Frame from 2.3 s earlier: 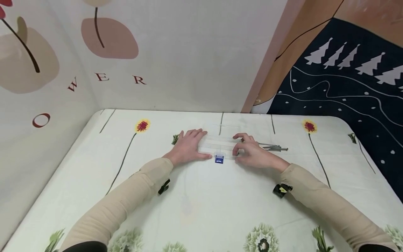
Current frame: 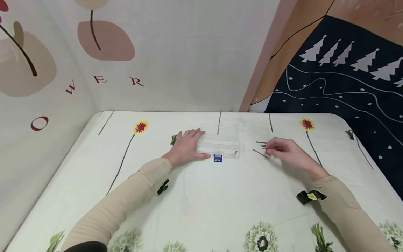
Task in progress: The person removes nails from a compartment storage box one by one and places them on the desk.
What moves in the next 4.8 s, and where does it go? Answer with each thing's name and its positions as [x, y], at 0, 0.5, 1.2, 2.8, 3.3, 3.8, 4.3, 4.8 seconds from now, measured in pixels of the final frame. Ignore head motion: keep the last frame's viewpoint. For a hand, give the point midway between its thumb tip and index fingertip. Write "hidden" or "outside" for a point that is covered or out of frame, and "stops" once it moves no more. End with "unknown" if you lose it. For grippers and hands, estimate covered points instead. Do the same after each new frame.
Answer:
right hand: [261, 151] [275, 152] [284, 153] [232, 148] [228, 154] [229, 157] [229, 157] [230, 154]

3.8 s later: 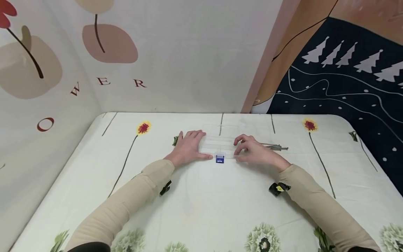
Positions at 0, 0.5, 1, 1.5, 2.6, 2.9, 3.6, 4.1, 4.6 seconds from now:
small thin nail: hidden hidden hidden [239, 153] hidden hidden [286, 155] [290, 159] [291, 159]
right hand: [230, 158] [231, 158] [232, 155] [235, 152] [258, 150] [268, 150] [282, 155] [288, 157] [281, 153]

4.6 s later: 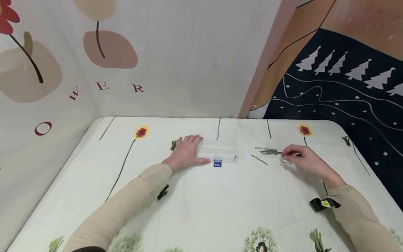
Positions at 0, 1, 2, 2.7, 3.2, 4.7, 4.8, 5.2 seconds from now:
right hand: [277, 156] [236, 156] [231, 159] [231, 160] [234, 158] [228, 160] stops

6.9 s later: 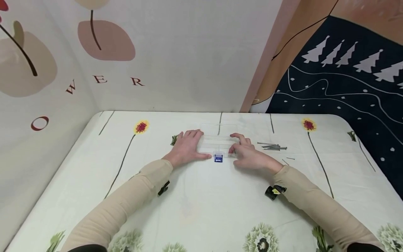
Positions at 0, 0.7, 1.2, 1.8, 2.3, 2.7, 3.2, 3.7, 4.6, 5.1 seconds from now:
right hand: [228, 160] [227, 158] [228, 156] [242, 150] [260, 150] [269, 152] [279, 155] [275, 150] [238, 150] [231, 153]

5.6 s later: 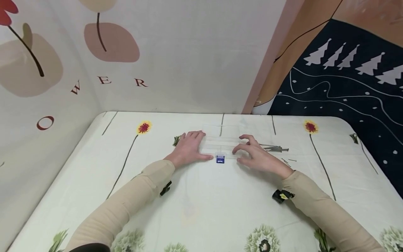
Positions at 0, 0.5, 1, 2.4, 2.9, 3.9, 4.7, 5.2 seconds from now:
small thin nail: hidden hidden [239, 154] [238, 159] [239, 163] [238, 165] [258, 166] [284, 160]
right hand: [231, 157] [231, 157] [236, 154] [238, 157] [238, 158] [235, 166] [255, 167] [279, 160]

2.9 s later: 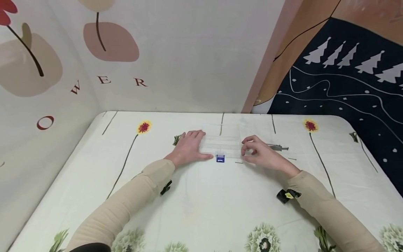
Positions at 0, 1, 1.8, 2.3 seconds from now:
small thin nail: [239, 162] [238, 164] [258, 165] [283, 159]
right hand: [238, 157] [235, 165] [255, 166] [279, 159]

